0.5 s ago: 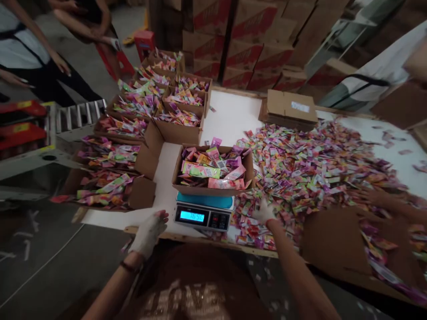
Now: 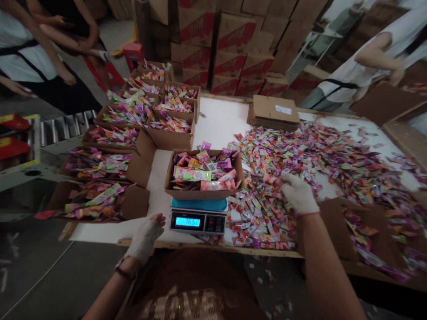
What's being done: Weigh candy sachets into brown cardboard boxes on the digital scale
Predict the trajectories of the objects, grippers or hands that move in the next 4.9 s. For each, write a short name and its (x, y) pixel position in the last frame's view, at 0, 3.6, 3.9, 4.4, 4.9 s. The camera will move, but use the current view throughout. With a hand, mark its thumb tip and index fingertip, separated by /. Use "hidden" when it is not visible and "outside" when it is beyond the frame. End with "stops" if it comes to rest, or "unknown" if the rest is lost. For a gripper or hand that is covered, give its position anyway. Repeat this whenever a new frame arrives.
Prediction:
left hand: (156, 217)/(159, 215) (169, 185)/(168, 184) (146, 224)/(149, 222) (145, 231)/(153, 229) (153, 232)/(156, 231)
right hand: (275, 182)/(278, 186) (221, 192)/(217, 194) (237, 169)/(229, 162) (207, 179)/(198, 163) (256, 169)/(255, 168)

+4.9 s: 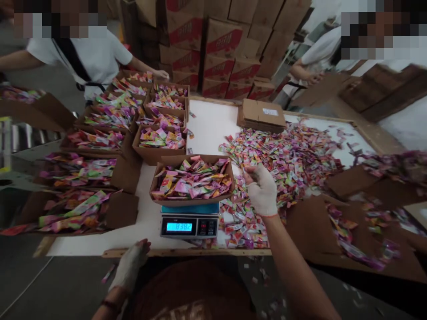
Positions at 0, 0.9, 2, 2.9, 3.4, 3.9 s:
bunch of pink and green sachets: hidden hidden (272, 158) (200, 175) hidden hidden
left hand: (142, 241)/(145, 240) (145, 242)/(149, 240) (147, 236)/(150, 235) stops
right hand: (245, 171)/(244, 169) (274, 176)/(267, 163) (274, 163)/(273, 163) (216, 178)/(213, 174) (226, 184)/(220, 185) (235, 153)/(237, 148)

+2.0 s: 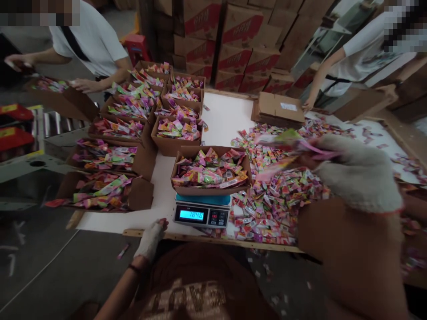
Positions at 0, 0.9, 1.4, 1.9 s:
bunch of pink and green sachets: (297, 151) (216, 166) hidden hidden
right hand: (298, 157)/(297, 156) (232, 171)/(228, 167) (243, 177)/(235, 178) (254, 146)/(256, 142)

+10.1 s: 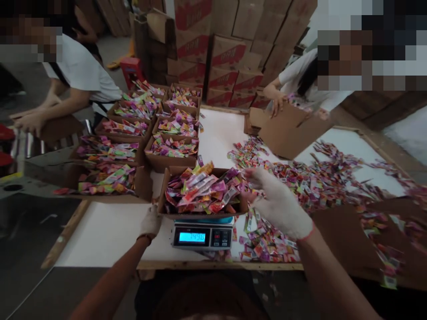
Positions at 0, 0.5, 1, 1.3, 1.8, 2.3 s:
purple and white candy sachet: hidden (252, 224) (278, 193) (277, 181) (263, 181) hidden
right hand: (243, 190)/(240, 177) (251, 244)/(248, 244) (279, 199)/(276, 198) (283, 191)/(273, 184) (274, 188)/(258, 176) (247, 184)/(240, 174)

